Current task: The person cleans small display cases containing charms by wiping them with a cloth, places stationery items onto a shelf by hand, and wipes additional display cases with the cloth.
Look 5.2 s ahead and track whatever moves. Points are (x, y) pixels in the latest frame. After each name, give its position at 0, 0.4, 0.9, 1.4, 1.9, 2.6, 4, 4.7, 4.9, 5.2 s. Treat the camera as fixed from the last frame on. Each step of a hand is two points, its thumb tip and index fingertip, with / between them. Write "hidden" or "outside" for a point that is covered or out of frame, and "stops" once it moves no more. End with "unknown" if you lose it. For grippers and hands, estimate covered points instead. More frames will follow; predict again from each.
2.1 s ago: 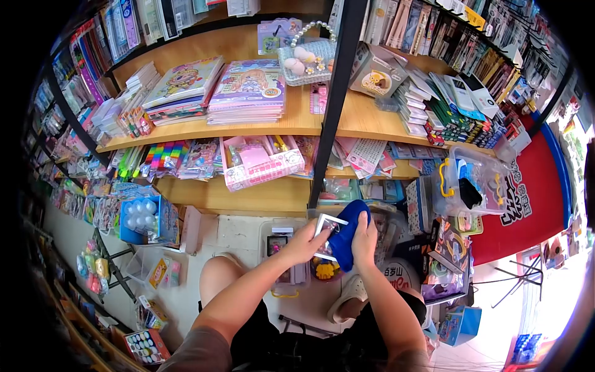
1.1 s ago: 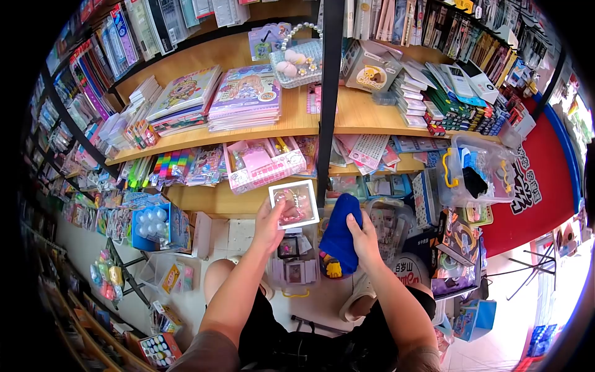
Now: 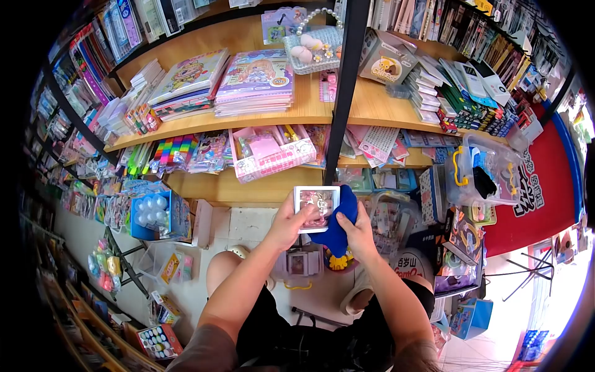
white-framed charm display case: (317, 208) (314, 209) (314, 207) (328, 214) (330, 217) (339, 252) (310, 227) (323, 226) (323, 220) (323, 215)
blue cleaning cloth: (338, 223) (340, 226) (341, 228) (360, 223) (341, 235) (326, 216) (326, 240) (337, 244) (332, 238) (329, 250)
left hand: (311, 205)/(312, 190) (308, 203)/(311, 190) (304, 201)/(308, 189) (320, 207)/(324, 195) (330, 214)/(329, 199) (338, 243)/(331, 236) (314, 221)/(318, 204) (320, 211)/(329, 200) (321, 204)/(332, 194) (316, 197)/(331, 195)
right hand: (339, 213)/(342, 199) (339, 215)/(340, 203) (339, 220)/(340, 205) (379, 196)/(366, 197) (348, 211)/(352, 203) (327, 208)/(336, 203) (330, 222)/(337, 206) (337, 217)/(341, 210) (332, 219)/(336, 208) (322, 236)/(321, 225)

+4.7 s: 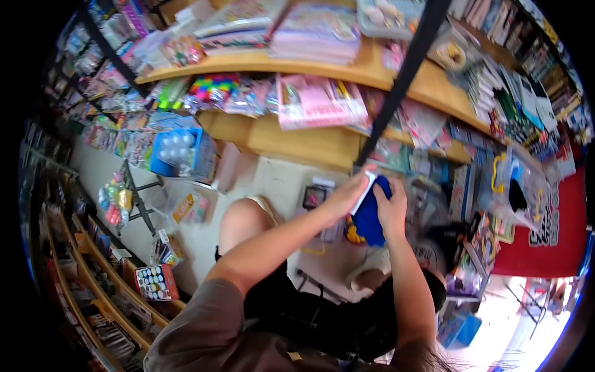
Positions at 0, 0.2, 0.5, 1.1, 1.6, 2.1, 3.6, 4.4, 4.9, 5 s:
white-framed charm display case: (363, 192) (365, 185) (365, 181) (366, 188) (359, 186) (362, 164) (363, 157) (371, 171) (325, 194) (319, 200)
blue cleaning cloth: (370, 214) (369, 207) (364, 218) (364, 219) (393, 237) (388, 208) (380, 206) (372, 192) (332, 219) (325, 229)
left hand: (366, 174)/(374, 167) (368, 167)/(378, 161) (363, 160)/(376, 162) (365, 165)/(380, 171) (354, 159)/(373, 168) (342, 135)/(370, 137) (336, 134)/(365, 127) (353, 155)/(372, 154) (304, 187)/(332, 184) (301, 197)/(327, 197)
right hand: (377, 186)/(383, 180) (373, 187)/(379, 176) (359, 202)/(362, 190) (365, 197)/(371, 181) (365, 237)/(359, 234) (392, 196)/(398, 185) (397, 183)/(402, 187) (353, 200)/(376, 188) (312, 233)/(331, 215) (307, 242)/(325, 223)

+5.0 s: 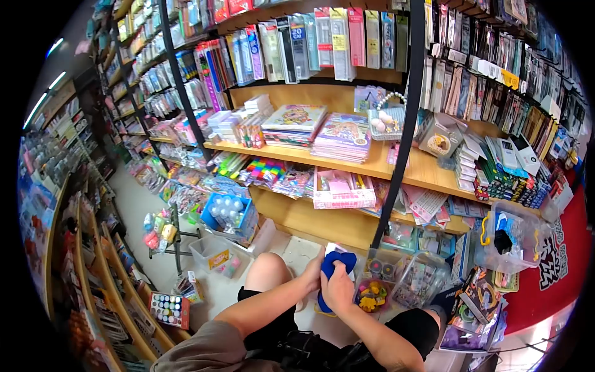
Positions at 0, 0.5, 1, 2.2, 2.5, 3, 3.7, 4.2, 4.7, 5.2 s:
white-framed charm display case: (334, 250) hidden hidden (276, 299) (278, 300) (281, 284) (265, 277) (295, 282) stops
blue cleaning cloth: (336, 267) (323, 269) (320, 258) (284, 288) (287, 287) (292, 304) (272, 272) (298, 296) (299, 293) (302, 290)
left hand: (322, 245)/(340, 251) (320, 265)/(330, 263) (311, 267)/(321, 273) (289, 287)/(295, 297) (291, 283)/(299, 297) (282, 268)/(290, 281) (275, 268)/(282, 275) (265, 209)/(269, 205) (254, 128)/(249, 124) (249, 129)/(248, 128)
right hand: (321, 274)/(336, 264) (311, 278)/(322, 269) (309, 260)/(321, 254) (278, 284)/(291, 283) (279, 285)/(291, 283) (301, 288)/(311, 290) (264, 274)/(280, 259) (299, 284)/(311, 278) stops

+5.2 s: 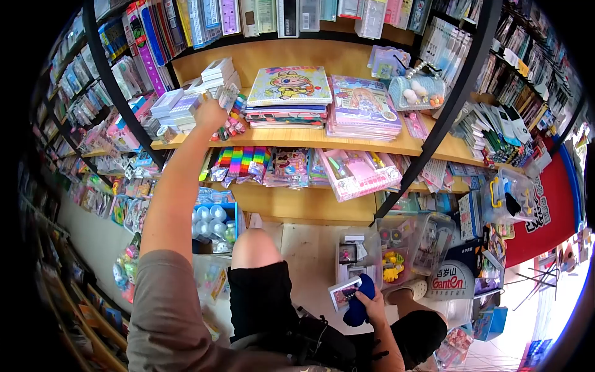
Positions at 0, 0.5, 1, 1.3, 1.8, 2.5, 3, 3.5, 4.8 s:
white-framed charm display case: (346, 293) (340, 293) (336, 298) (343, 303) (353, 289) (350, 284) (368, 275) (339, 280) (322, 295)
blue cleaning cloth: (360, 300) (357, 301) (354, 304) (359, 309) (370, 291) (367, 285) (373, 289) (352, 296) (370, 278)
bunch of colorful stationery packets: (226, 113) (211, 128) (286, 222) (318, 234) (354, 210) (370, 206) stops
left hand: (221, 111)/(216, 109) (195, 132)/(190, 130) (273, 222)/(269, 214) (316, 228)/(311, 226) (351, 206)/(346, 203) (374, 213)/(369, 196) (357, 222)/(348, 223) (334, 270)/(347, 270) (314, 298)/(328, 266)
right hand: (356, 293)/(361, 284) (354, 293)/(359, 282) (348, 298)/(354, 285) (355, 302)/(362, 288) (364, 289)/(370, 280) (361, 285)/(365, 280) (381, 278)/(383, 275) (369, 281)/(366, 278) (373, 271)/(390, 268)

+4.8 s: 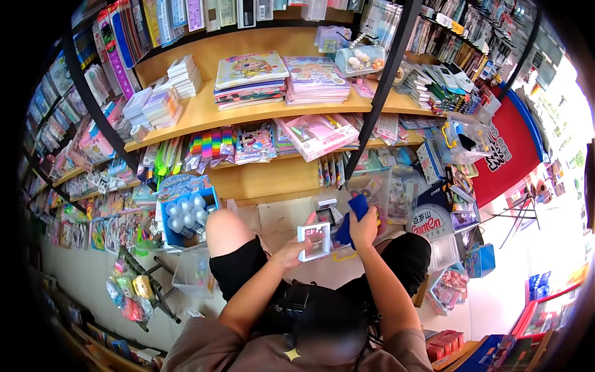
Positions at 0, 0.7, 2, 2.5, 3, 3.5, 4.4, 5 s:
white-framed charm display case: (314, 242) (310, 239) (303, 234) (305, 236) (310, 241) (311, 239) stops
blue cleaning cloth: (352, 220) (343, 225) (342, 243) (336, 252) (326, 243) (325, 242) (326, 250) (329, 241)
left hand: (308, 242)/(312, 217) (294, 231)/(309, 214) (277, 220)/(304, 207) (281, 221)/(306, 209) (295, 229)/(312, 216) (304, 231)/(315, 216) (309, 236)/(307, 214) (294, 223)/(313, 214)
right hand: (354, 213)/(368, 208) (345, 223)/(358, 211) (347, 237)/(352, 229) (341, 230)/(340, 230) (322, 228)/(328, 223) (323, 226)/(329, 221) (322, 228)/(328, 231) (324, 225)/(330, 220)

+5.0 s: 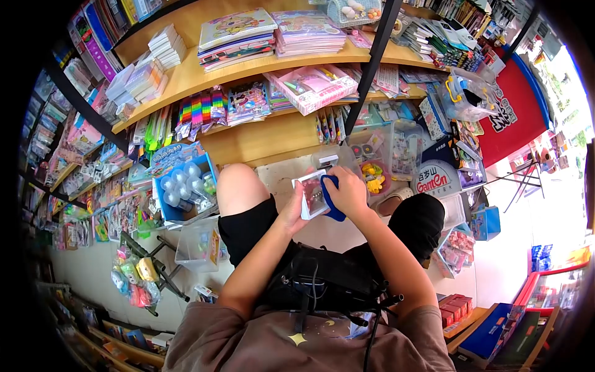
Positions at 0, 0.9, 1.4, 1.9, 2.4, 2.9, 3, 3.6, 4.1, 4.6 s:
blue cleaning cloth: (333, 198) (342, 210) (334, 192) (330, 203) (336, 196) (328, 206) (327, 206) (353, 211) (332, 199) (332, 207)
left hand: (293, 180)/(313, 170) (290, 175)/(311, 164) (303, 179)/(317, 170) (313, 186)/(316, 170) (300, 175)/(318, 169) (315, 185)/(318, 173) (316, 185)/(318, 172) (289, 175)/(314, 160) (308, 186)/(317, 167) (317, 186)/(324, 169)
right hand: (326, 180)/(333, 175) (340, 186)/(344, 188) (323, 176)/(331, 171) (324, 179)/(332, 181) (331, 180)/(336, 177) (321, 178)/(332, 177) (322, 178)/(332, 179) (348, 187)/(350, 183) (326, 182)/(333, 177) (329, 190)/(337, 187)

